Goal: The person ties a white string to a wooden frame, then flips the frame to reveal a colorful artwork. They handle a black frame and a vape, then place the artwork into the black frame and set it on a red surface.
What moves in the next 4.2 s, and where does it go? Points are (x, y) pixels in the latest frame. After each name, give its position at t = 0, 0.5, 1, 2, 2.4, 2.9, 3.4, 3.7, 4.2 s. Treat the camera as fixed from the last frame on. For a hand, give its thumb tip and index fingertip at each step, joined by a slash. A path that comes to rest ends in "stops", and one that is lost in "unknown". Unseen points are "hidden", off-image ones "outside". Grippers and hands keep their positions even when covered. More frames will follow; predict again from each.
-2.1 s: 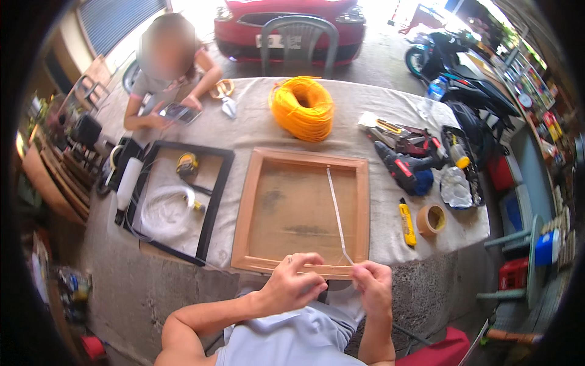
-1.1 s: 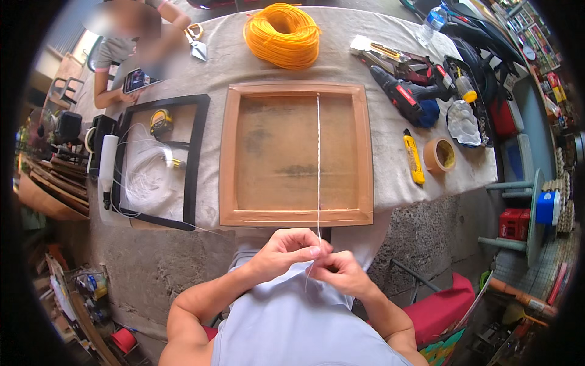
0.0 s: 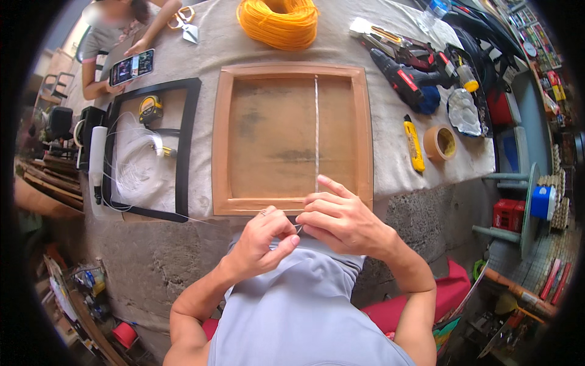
white string: (317, 172) (357, 153) (374, 169) (377, 172) (370, 174) (319, 140) (322, 140) (321, 144) (320, 134)
left hand: (297, 238)/(288, 238) (309, 196)/(312, 188) (319, 187)/(315, 186) (310, 198)/(308, 193) (313, 196)/(308, 194) (265, 157)/(268, 160) (327, 208)/(311, 200) (324, 199)/(312, 201) (323, 201)/(314, 202)
right hand: (307, 230)/(303, 222) (338, 192)/(342, 191) (328, 194)/(329, 187) (336, 194)/(337, 193) (327, 197)/(330, 194) (306, 182)/(300, 185) (327, 161)/(320, 165) (318, 165)/(313, 166) (300, 152)/(297, 154)

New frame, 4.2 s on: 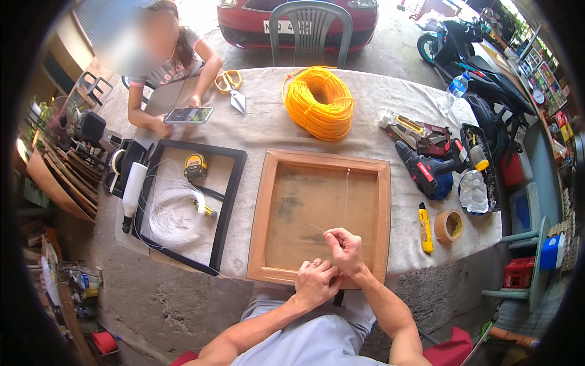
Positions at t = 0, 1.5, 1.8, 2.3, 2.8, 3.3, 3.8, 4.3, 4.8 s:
white string: (346, 220) (342, 229) stops
left hand: (342, 276)/(335, 276) (340, 262)/(336, 262) (339, 262)/(335, 264) (338, 262)/(334, 263) (341, 267)/(344, 263) (342, 268)/(347, 263) (340, 268)/(345, 264) (343, 268)/(345, 263) (345, 273)/(348, 269)
right hand: (328, 234)/(325, 235) (343, 251)/(342, 253) (352, 246)/(346, 247) (343, 259)/(341, 257) (364, 276)/(360, 277) (368, 263)/(365, 266) (360, 272)/(356, 275) (354, 280)/(352, 281) (359, 278)/(356, 279)

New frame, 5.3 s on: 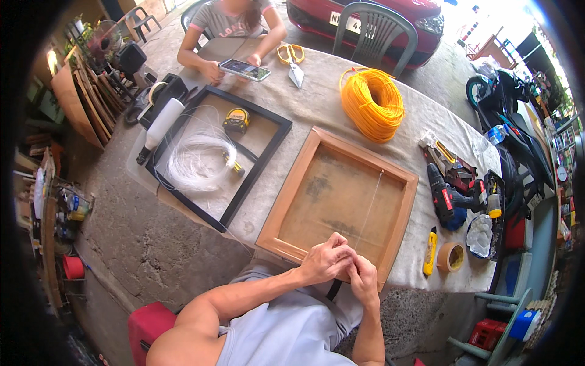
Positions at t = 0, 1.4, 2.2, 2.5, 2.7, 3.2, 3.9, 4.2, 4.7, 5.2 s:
left hand: (351, 259)/(352, 256) (345, 265)/(347, 262) (343, 265)/(348, 260) (344, 266)/(347, 263) stops
right hand: (349, 263)/(349, 267) (371, 265)/(356, 278) (379, 267)/(362, 282) (378, 262)/(366, 282) (366, 268)/(356, 289) (367, 268)/(358, 290) (373, 264)/(367, 287) (381, 265)/(368, 287) (371, 252)/(375, 247) (376, 249)/(376, 250)

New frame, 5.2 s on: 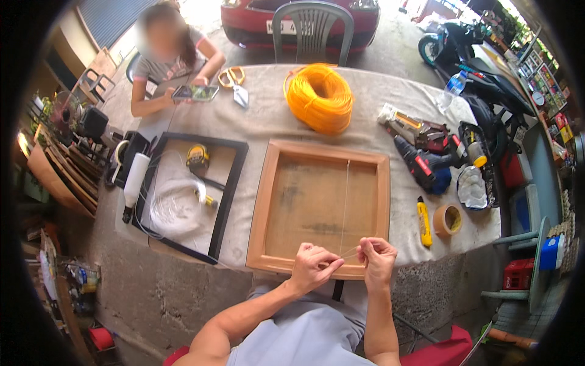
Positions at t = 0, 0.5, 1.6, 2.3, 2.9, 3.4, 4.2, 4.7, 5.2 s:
left hand: (342, 262)/(337, 262) (327, 255)/(329, 250) (347, 272)/(343, 269) (330, 267)/(331, 265) (332, 262)/(334, 259) (334, 262)/(331, 261) (332, 263)/(328, 260) (330, 261)/(326, 259) (315, 243)/(314, 247)
right hand: (362, 239)/(362, 240) (331, 262)/(330, 254) (363, 249)/(365, 244) (353, 264)/(354, 265) (352, 261)/(350, 261) (345, 261)/(345, 261) (352, 209)/(382, 181) (355, 208)/(380, 183) (339, 247)/(338, 241)

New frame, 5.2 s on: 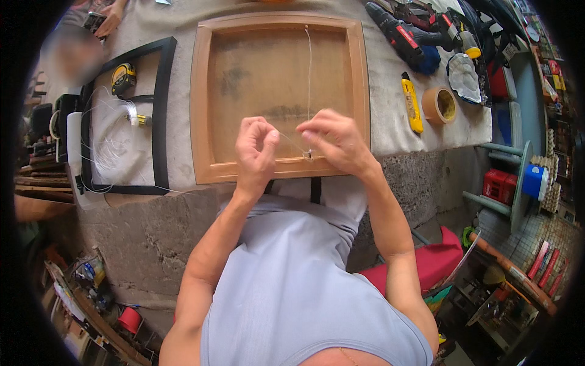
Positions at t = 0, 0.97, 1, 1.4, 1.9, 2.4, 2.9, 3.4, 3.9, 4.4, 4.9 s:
white string: (308, 102) (309, 84) (310, 87) (307, 81) (306, 109) (307, 109) (308, 93) (307, 116) (310, 109) (309, 109) (307, 101)
left hand: (275, 133)/(274, 139) (324, 169)/(306, 163) (324, 170)/(306, 164) (322, 164)/(304, 161) (302, 144)/(302, 144) (313, 161)/(301, 157) (323, 163)/(306, 162) (316, 157)/(304, 153) (313, 156)/(306, 155) (306, 160)/(298, 161) (303, 156)/(302, 151)
right hand: (306, 134)/(305, 126) (278, 111)/(296, 123) (278, 111)/(296, 123) (279, 104)/(297, 116) (315, 142)/(303, 129) (305, 128)/(301, 139) (286, 110)/(289, 114) (333, 116)/(327, 123) (325, 131)/(322, 134) (287, 156)/(285, 154) (303, 156)/(302, 142)

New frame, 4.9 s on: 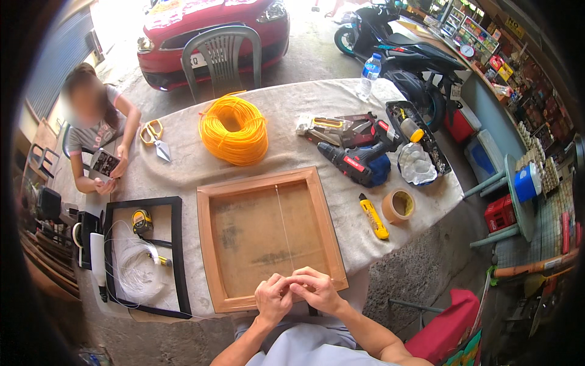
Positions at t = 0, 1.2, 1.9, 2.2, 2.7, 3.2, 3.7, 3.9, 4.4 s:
right hand: (293, 287)/(290, 277) (303, 269)/(301, 268) (299, 280)/(296, 276) (310, 296)/(310, 294) (318, 286)/(316, 289) (321, 282)/(319, 284) (310, 274)/(306, 270) (302, 277)/(301, 268) (300, 280)/(300, 277)

